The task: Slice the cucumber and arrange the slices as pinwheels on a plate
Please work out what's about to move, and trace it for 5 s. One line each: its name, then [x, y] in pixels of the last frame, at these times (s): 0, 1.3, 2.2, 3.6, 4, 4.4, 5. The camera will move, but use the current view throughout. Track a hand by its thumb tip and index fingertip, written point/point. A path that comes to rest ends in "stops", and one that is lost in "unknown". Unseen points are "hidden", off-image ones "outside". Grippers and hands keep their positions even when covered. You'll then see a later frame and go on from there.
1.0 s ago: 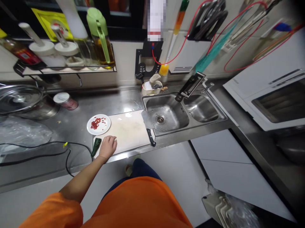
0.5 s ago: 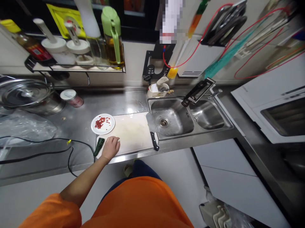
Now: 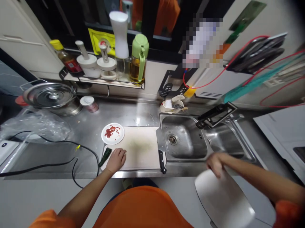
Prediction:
white square plate: [224, 199] [140, 116] stops
black-handled kitchen knife: [161, 149] [161, 149] [161, 149] [146, 146] [145, 148] [144, 146] [145, 151]
dark green cucumber piece: [105, 156] [105, 156] [105, 156] [136, 149] stops
left hand: [125, 155]/[126, 151] [125, 154]/[126, 151] [125, 154]/[126, 150] [138, 149]/[138, 144] stops
right hand: [197, 156]/[198, 157] [147, 120]/[146, 117] [152, 127]/[155, 125] [153, 159]/[149, 152] [150, 157]/[148, 153] [152, 155]/[146, 149] [156, 161]/[149, 155]

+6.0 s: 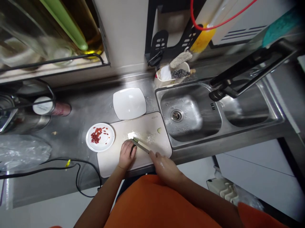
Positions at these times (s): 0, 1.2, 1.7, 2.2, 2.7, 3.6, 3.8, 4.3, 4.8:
black-handled kitchen knife: [145, 148] [141, 144] [139, 142] [146, 148] [146, 149] [142, 145] [141, 144] [139, 141] [145, 149]
right hand: [158, 160]/[151, 154] [152, 154]/[147, 150] [149, 150]/[145, 148] [160, 160]/[152, 154] [159, 162]/[152, 155] [154, 155]/[149, 152] [151, 152]/[147, 151] [150, 151]/[145, 147] [157, 159]/[151, 153]

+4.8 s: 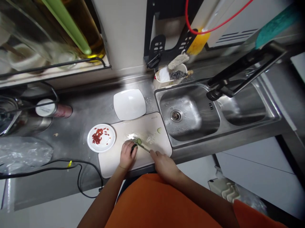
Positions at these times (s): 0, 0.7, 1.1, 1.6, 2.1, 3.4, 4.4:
black-handled kitchen knife: [145, 148] [154, 148] [147, 149] [145, 149] [144, 147] [144, 139] [143, 147]
right hand: [158, 158]/[151, 153] [170, 166]/[161, 158] [160, 162]/[154, 156] [159, 161]/[153, 155] [157, 157]/[152, 155] [156, 150]/[150, 146] [156, 157]/[150, 155]

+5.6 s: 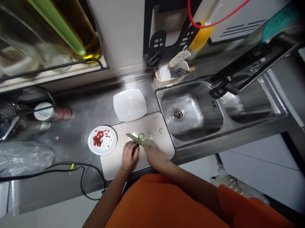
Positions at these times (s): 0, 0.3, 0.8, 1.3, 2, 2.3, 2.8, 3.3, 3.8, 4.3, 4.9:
black-handled kitchen knife: [139, 141] [145, 138] [145, 148] [145, 147] [141, 145] [139, 142] [143, 142] [145, 148] [145, 147] [142, 146] [138, 142]
right hand: [149, 150]/[145, 148] [156, 150]/[150, 147] [157, 159]/[152, 156] [158, 159]/[152, 156] [152, 154]/[148, 153] [148, 151]/[145, 151] [154, 152]/[149, 149] [158, 159]/[152, 157] [157, 158]/[152, 157] [153, 155]/[149, 155] [148, 150]/[144, 149]

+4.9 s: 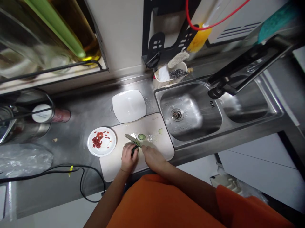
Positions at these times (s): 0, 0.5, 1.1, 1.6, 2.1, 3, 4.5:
black-handled kitchen knife: [138, 142] [144, 144] [145, 148] [143, 147] [141, 146] [142, 144] [141, 147]
right hand: [147, 151]/[143, 149] [156, 154]/[151, 151] [157, 160]/[152, 158] [155, 157]/[150, 156] [150, 155]/[147, 154] [153, 153]/[148, 149] [150, 155]/[147, 154]

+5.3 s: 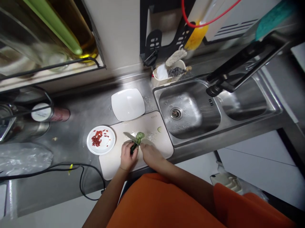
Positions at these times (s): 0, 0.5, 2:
black-handled kitchen knife: [136, 141] [147, 145] [161, 154]
dark green cucumber piece: [133, 148] [106, 162] [105, 166]
left hand: [136, 147]/[134, 143] [110, 161]/[106, 157] [141, 133]/[142, 133]
right hand: [145, 149]/[142, 148] [152, 147]/[149, 145] [166, 161]/[162, 155]

